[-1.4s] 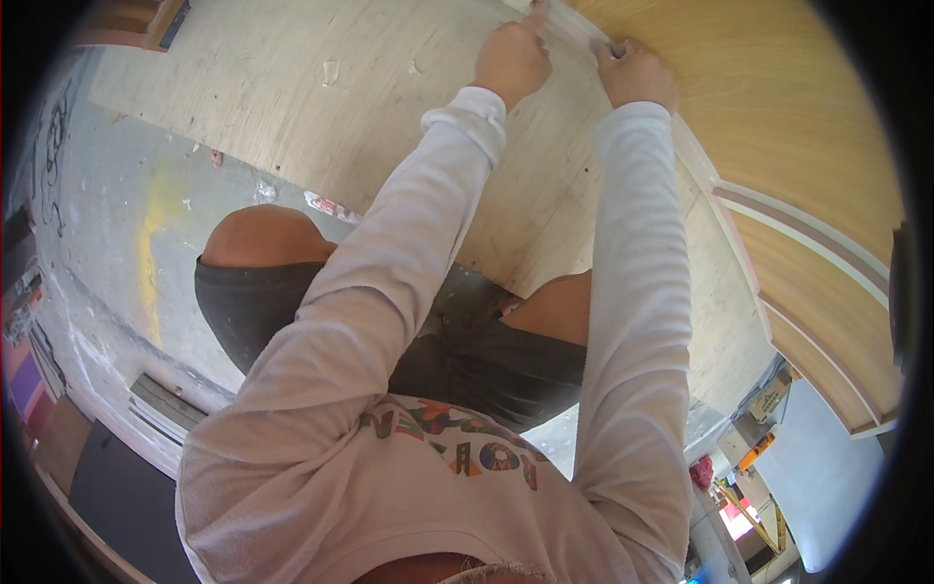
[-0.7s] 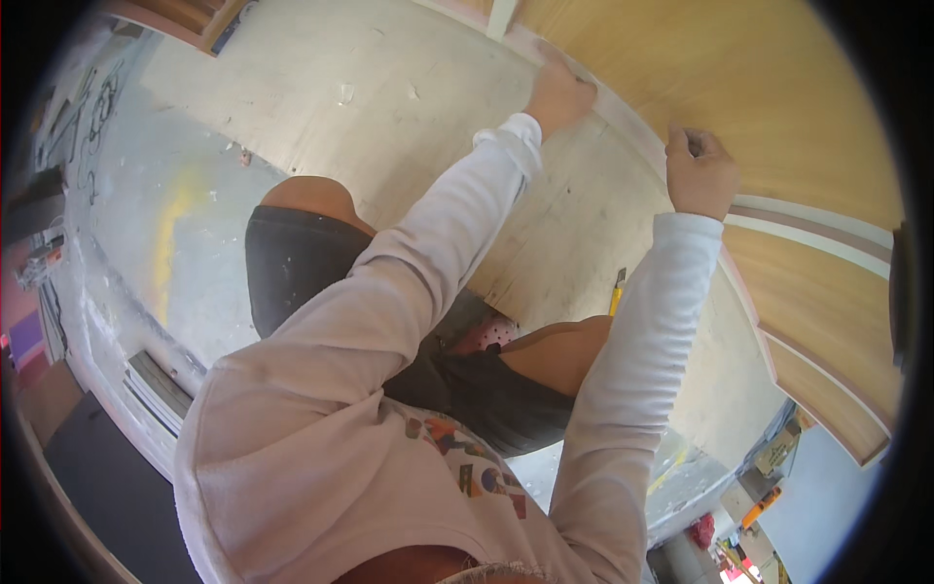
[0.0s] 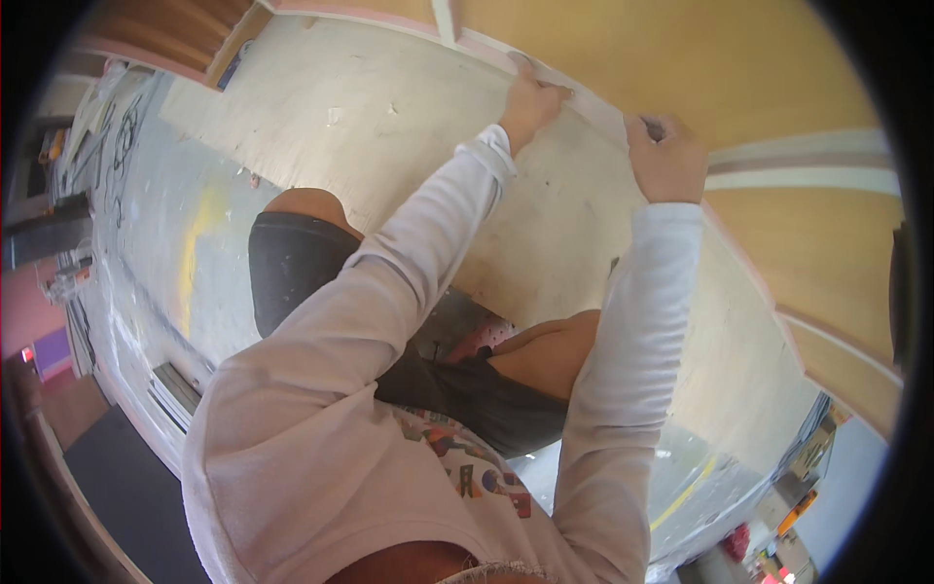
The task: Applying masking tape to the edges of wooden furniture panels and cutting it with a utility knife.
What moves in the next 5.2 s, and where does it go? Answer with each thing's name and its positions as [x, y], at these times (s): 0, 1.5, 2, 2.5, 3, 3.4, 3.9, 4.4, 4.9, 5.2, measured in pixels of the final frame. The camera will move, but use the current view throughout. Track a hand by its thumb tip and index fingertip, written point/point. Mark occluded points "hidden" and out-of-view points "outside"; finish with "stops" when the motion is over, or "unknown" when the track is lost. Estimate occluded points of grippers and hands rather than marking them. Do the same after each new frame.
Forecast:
roll of masking tape: hidden [620, 141] outside outside outside outside outside outside outside outside
left hand: [565, 90]/[530, 64] [620, 94]/[627, 83] outside [472, 30]/[474, 11] outside outside outside outside outside outside
right hand: [639, 116]/[648, 118] [650, 115]/[662, 99] unknown

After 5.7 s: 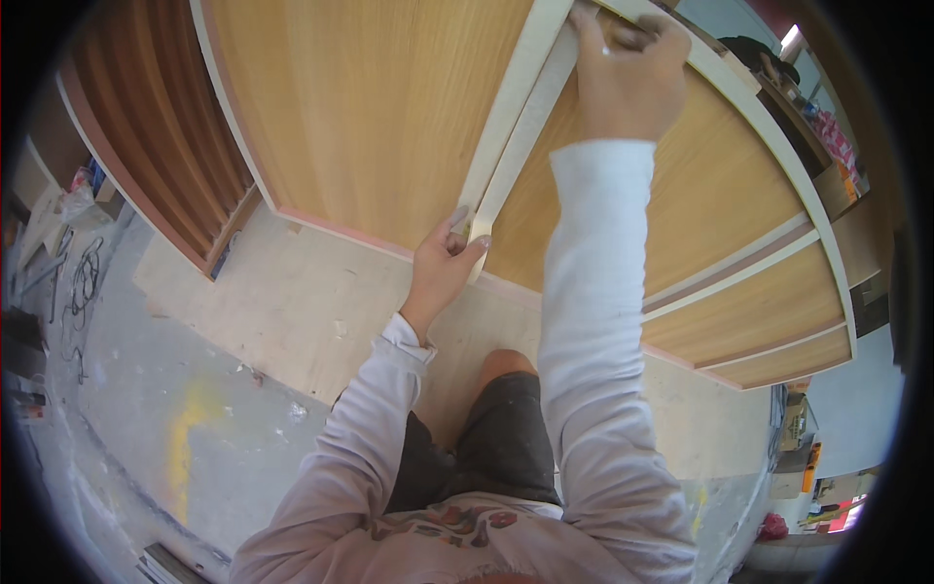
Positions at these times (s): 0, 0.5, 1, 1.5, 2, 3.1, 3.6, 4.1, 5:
roll of masking tape: [477, 245] [519, 248] [519, 248] [519, 248] [519, 248] [486, 302] [466, 284] stops
left hand: [485, 239]/[463, 210] [518, 43]/outside outside outside [580, 4]/outside [521, 72]/[565, 37] [525, 71]/[576, 36] [525, 74]/[573, 39] [534, 72]/[574, 37]
right hand: [597, 19]/[634, 26] [535, 108]/[539, 113] [529, 108]/[532, 118] [533, 104]/[537, 122] [502, 155]/[512, 169] [467, 300]/[482, 282] [464, 242]/[470, 250] stops

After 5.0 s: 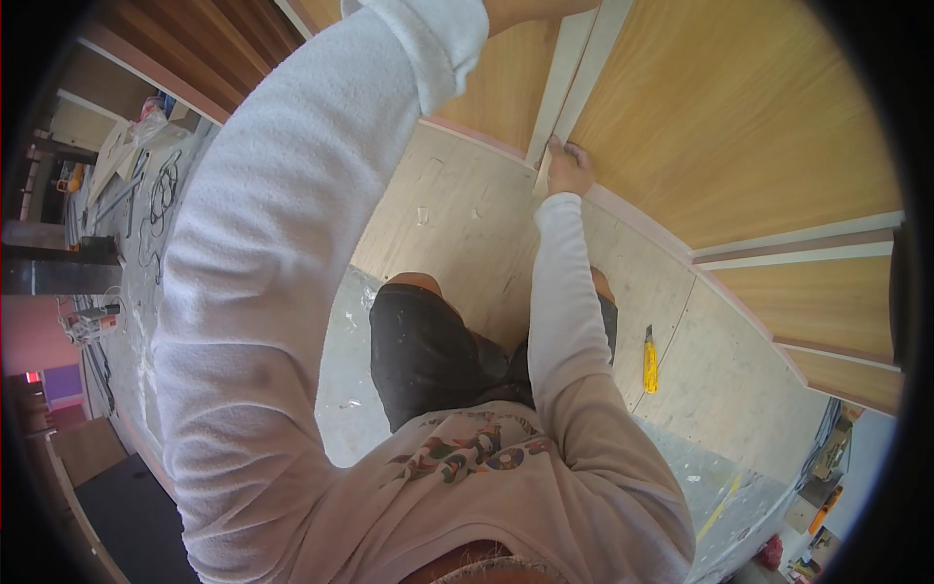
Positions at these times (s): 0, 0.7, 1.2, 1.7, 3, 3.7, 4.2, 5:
roll of masking tape: [541, 178] [540, 168] [541, 171] [542, 173] [514, 198] [520, 194] [522, 191] [527, 200]
left hand: outside [603, 3]/outside [577, 154]/[584, 112] [563, 116]/[577, 95] [595, 71]/[626, 35] [595, 66]/[626, 33] [577, 94]/[606, 65] [541, 183]/[535, 176]
right hand: [553, 133]/[559, 142] [551, 127]/[558, 139] [525, 156]/[561, 143] [531, 182]/[543, 173] [539, 174]/[544, 182] [548, 169]/[554, 170] [556, 170]/[559, 172] [566, 193]/[572, 185]

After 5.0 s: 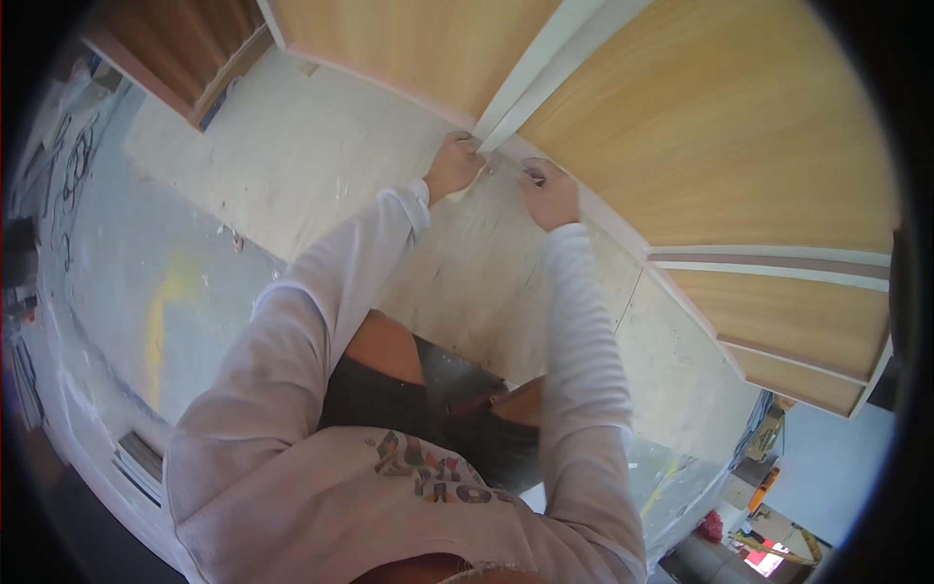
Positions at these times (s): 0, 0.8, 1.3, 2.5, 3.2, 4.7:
left hand: [487, 157]/[481, 149] [495, 150]/[490, 162] [493, 140]/[479, 151] [496, 144]/[475, 162] [493, 147]/[475, 164] [498, 141]/[489, 155]
right hand: [518, 171]/[525, 163] [561, 215]/[567, 203] [551, 201]/[556, 190] [515, 112]/[523, 120] [516, 113]/[521, 122] [512, 117]/[523, 146]

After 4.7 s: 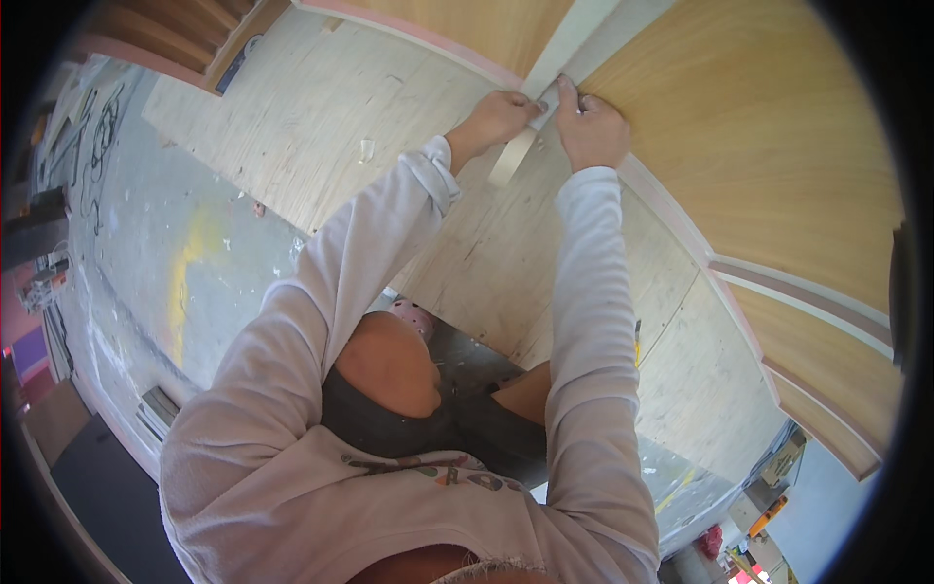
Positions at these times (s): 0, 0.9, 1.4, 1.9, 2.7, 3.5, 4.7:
roll of masking tape: [511, 158] [515, 155] [506, 162] [513, 152] [505, 153] [505, 155] [489, 126]
left hand: [545, 106]/[535, 121] [546, 99]/[534, 115] [535, 104]/[530, 123] [540, 105]/[527, 115] [542, 130]/[535, 123] [537, 125]/[523, 120] [519, 86]/[512, 95]
right hand: [561, 80]/[573, 114] [546, 94]/[566, 111] outside/[681, 14] unknown

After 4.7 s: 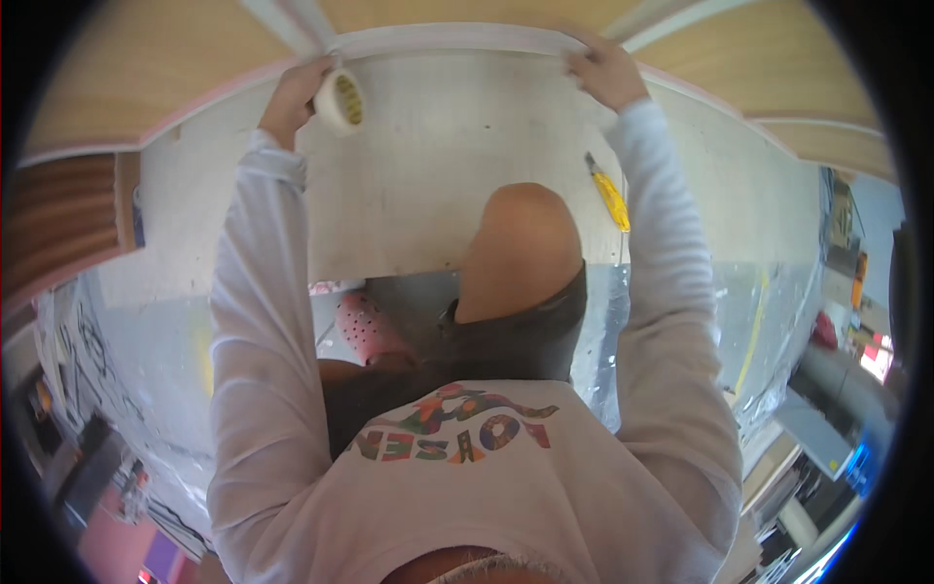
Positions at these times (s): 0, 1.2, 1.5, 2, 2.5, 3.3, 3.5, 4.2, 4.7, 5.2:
roll of masking tape: [341, 101] [382, 94] [381, 92] [381, 92] [381, 91] [383, 88] [384, 88] [383, 85] [367, 96] [368, 97]
yellow utility knife: [609, 196] [373, 52] [362, 57] [357, 51] [352, 51] [359, 50] [360, 49] [373, 50] [386, 60] [368, 48]
left hand: [336, 53]/[341, 64] [360, 39]/[371, 61] [355, 42]/[364, 60] [355, 46]/[365, 59] [356, 47]/[366, 59] [350, 44]/[362, 62] stops
right hand: [559, 71]/[561, 57] [417, 51]/[397, 30] [405, 53]/[384, 34] [393, 49]/[378, 32] [393, 48]/[379, 30] [398, 48]/[382, 33] [397, 46]/[381, 31] [407, 49]/[396, 32] [423, 60]/[397, 40] [404, 46]/[386, 28]

